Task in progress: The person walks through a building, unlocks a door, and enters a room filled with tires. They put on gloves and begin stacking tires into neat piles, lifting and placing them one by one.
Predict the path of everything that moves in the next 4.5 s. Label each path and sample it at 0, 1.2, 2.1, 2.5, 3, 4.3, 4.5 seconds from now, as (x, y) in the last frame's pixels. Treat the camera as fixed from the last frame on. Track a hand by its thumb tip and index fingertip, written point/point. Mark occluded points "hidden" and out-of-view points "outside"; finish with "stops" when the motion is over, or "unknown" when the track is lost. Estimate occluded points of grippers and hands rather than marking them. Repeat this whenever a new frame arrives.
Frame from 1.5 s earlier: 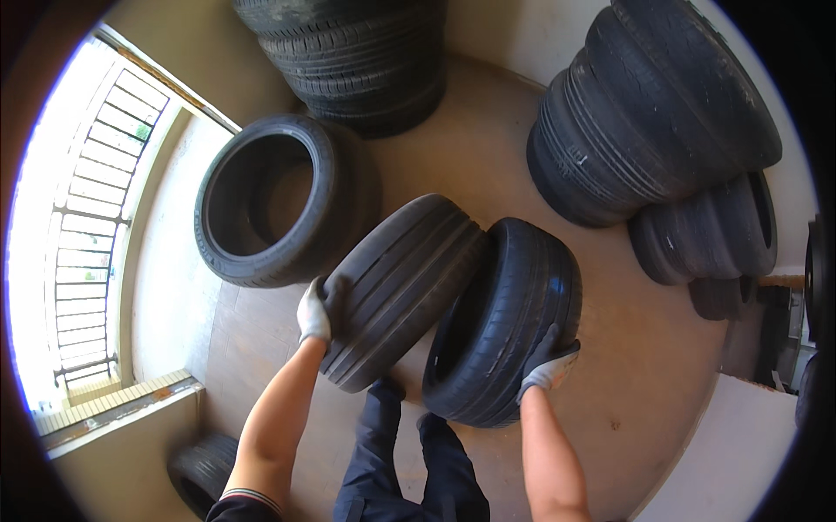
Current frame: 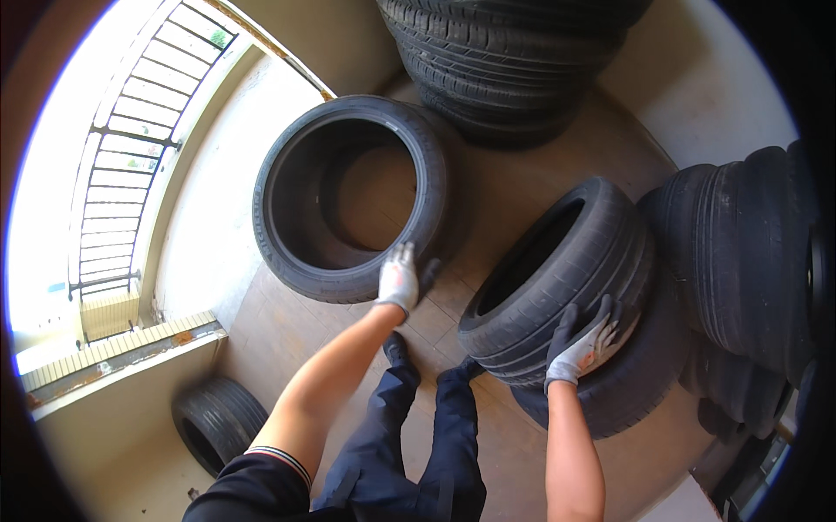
black tire with worn grey grooved tread: (558, 281) (580, 290) (583, 288) (588, 280) (591, 271) (531, 195) (531, 195)
black Michelin tire: (353, 198) (331, 275) (306, 338) (301, 366) (276, 401) (252, 399) (252, 386)
left hand: (433, 264)/(409, 241) (393, 322)/(392, 324) (311, 352)/(325, 335) (315, 386)/(324, 371) (297, 410)/(297, 410) (314, 413)/(305, 415) (314, 419)/(308, 420)
right hand: (577, 308)/(610, 299) (624, 292)/(643, 282) (622, 292)/(644, 283) (628, 283)/(651, 275) (632, 275)/(659, 272) (313, 378)/(317, 353) (312, 383)/(311, 356)

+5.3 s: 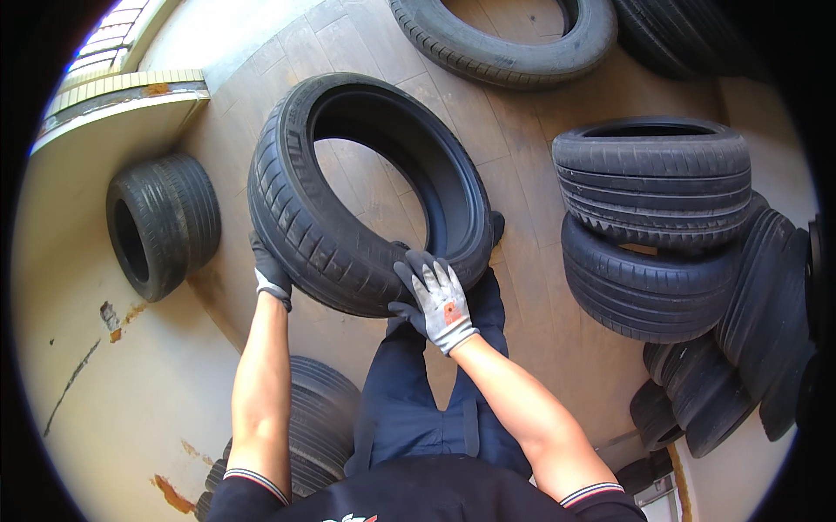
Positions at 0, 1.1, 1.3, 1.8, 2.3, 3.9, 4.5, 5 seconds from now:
black Michelin tire: (370, 196) (377, 203) (374, 199) (366, 190) (322, 137) (446, 165) (506, 253) (522, 324)
left hand: (252, 233)/(280, 220) (288, 264)/(314, 252) (288, 262)/(315, 251) (291, 266)/(316, 255) (293, 202)/(318, 201) (340, 176)/(348, 180) (460, 178)/(463, 158) (519, 316)/(519, 311)
right hand: (397, 303)/(403, 261) (418, 309)/(435, 267) (415, 297)/(437, 256) (396, 269)/(425, 227) (383, 143)/(413, 98) (455, 155)/(464, 144) (536, 288)/(533, 289) (510, 320)/(519, 320)

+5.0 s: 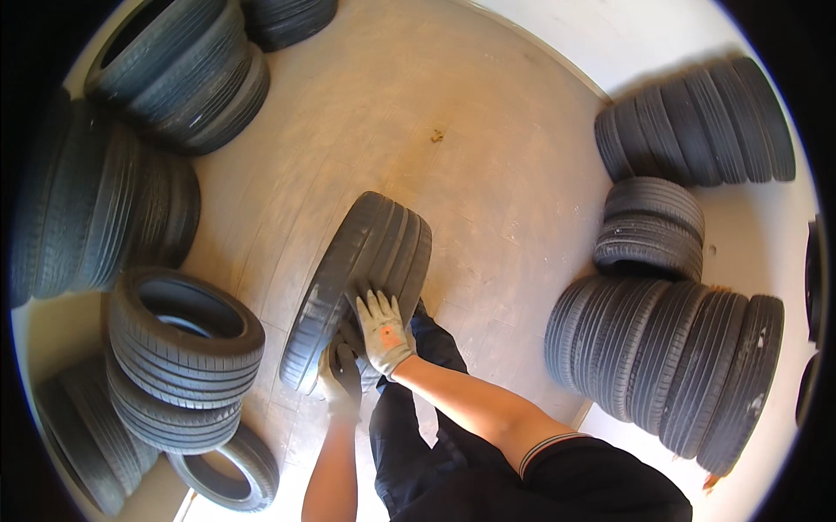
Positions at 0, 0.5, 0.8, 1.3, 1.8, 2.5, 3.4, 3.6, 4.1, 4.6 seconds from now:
dark black tire: (186, 338) (186, 338) (186, 338) (186, 338) (186, 338) (186, 338) (178, 385) (178, 383) (189, 374) (181, 373)
black Michelin tire: (357, 294) (365, 257) (367, 251) (371, 265) (365, 287) (325, 255) (304, 208) (301, 202) (285, 192) (240, 181)
left hand: (341, 349)/(341, 338) (320, 348)/(301, 340) (344, 335)/(316, 343) (357, 332)/(325, 332) (309, 315)/(288, 296) (333, 380)/(320, 373) (194, 388)/(179, 384) (196, 383)/(182, 383) (214, 372)/(203, 375) (212, 386)/(197, 390)
right hand: (364, 321)/(358, 296) (390, 272)/(388, 246) (391, 254)/(404, 224) (429, 231)/(433, 209) (444, 293)/(452, 252) (328, 204)/(351, 182) (322, 149)/(347, 164) (315, 139)/(333, 162) (276, 128)/(285, 154) (233, 102)/(251, 120)

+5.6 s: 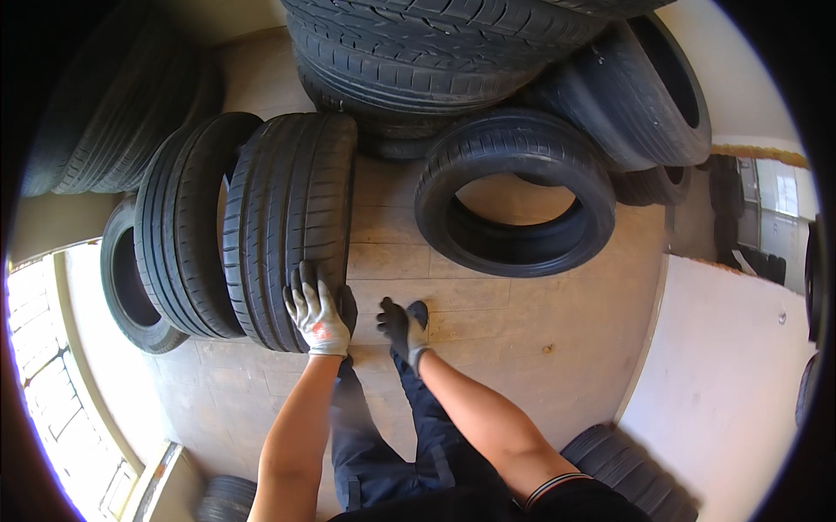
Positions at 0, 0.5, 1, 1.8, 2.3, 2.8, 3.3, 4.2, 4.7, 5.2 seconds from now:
black tire with worn grey grooved tread: (187, 228) (187, 228) (187, 228) (187, 228) (187, 228) (202, 234) (215, 249) (215, 262) (211, 246) (202, 253)
dark black tire: (290, 231) (300, 234) (326, 230) (348, 271) (335, 261) (340, 255) (336, 248) (297, 252) (293, 249) (296, 241)
left hand: (336, 290)/(318, 273) (248, 323)/(237, 305) (279, 331)/(265, 305) (304, 306)/(278, 283) (275, 324)/(264, 304) (171, 273)/(148, 273) (203, 317)/(182, 313) (229, 344)/(204, 337) (205, 320)/(198, 309) (188, 316)/(186, 307)
right hand: (400, 298)/(382, 299) (361, 283)/(355, 279) (382, 283)/(369, 280) (411, 253)/(394, 236) (368, 263)/(396, 242) (384, 258)/(411, 238) (383, 227)/(409, 215) (282, 276)/(294, 240) (278, 257)/(300, 215) (290, 243)/(306, 206)

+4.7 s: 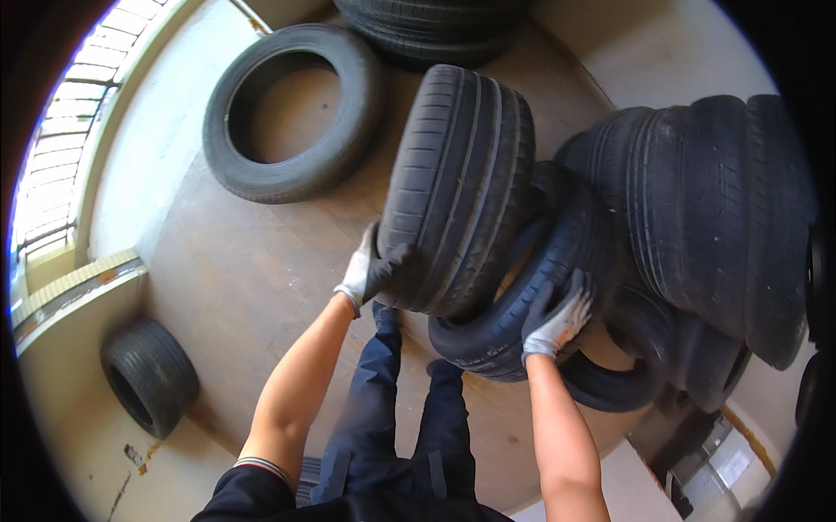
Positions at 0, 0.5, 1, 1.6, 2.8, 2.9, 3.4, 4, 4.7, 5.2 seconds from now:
black tire with worn grey grooved tread: (457, 191) (440, 185) (412, 178) (392, 184) (404, 208) (405, 209) (388, 208) (419, 223) (420, 305) (434, 305)
dark black tire: (533, 277) (535, 274) (547, 283) (551, 290) (545, 288) (545, 288) (543, 287) (552, 287) stops
left hand: (407, 249)/(382, 219) (386, 224)/(367, 204) (349, 203)/(347, 196) (312, 189)/(322, 183) (351, 211)/(353, 200) (355, 215)/(355, 202) (335, 242)/(337, 234) (364, 288)/(352, 269) (355, 319)/(354, 312) (375, 370)/(388, 365)
right hand: (546, 286)/(582, 278) (562, 287)/(588, 276) (593, 318)/(610, 301) (611, 336)/(624, 318) (616, 338)/(629, 319) (616, 338)/(629, 319) (617, 339)/(628, 319) (490, 302)/(487, 289) (497, 300)/(468, 289) (495, 353)/(486, 337)

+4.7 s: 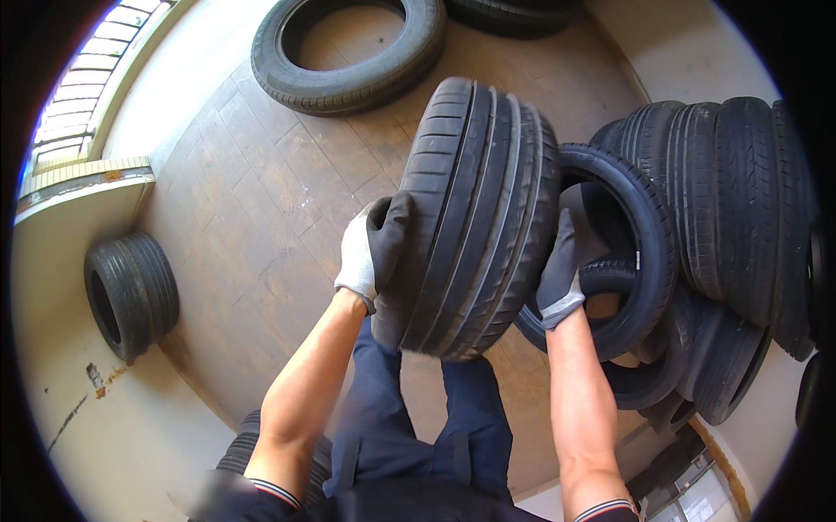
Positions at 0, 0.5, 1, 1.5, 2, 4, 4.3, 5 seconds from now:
black tire with worn grey grooved tread: (468, 219) (473, 241) (478, 238) (494, 253) (500, 251) stops
left hand: (400, 199)/(395, 203) (394, 296)/(407, 299) (438, 289)/(443, 297) (519, 286)/(508, 279) (545, 282)/(536, 271) (464, 388)/(462, 387) (393, 347)/(398, 370) (227, 375)/(224, 375)
right hand: (566, 213)/(533, 200) (536, 300)/(524, 285) (562, 288)/(539, 272) (602, 276)/(591, 264) (588, 299)/(600, 283) (430, 394)/(425, 395) (397, 446)/(391, 422) (419, 481)/(424, 474)

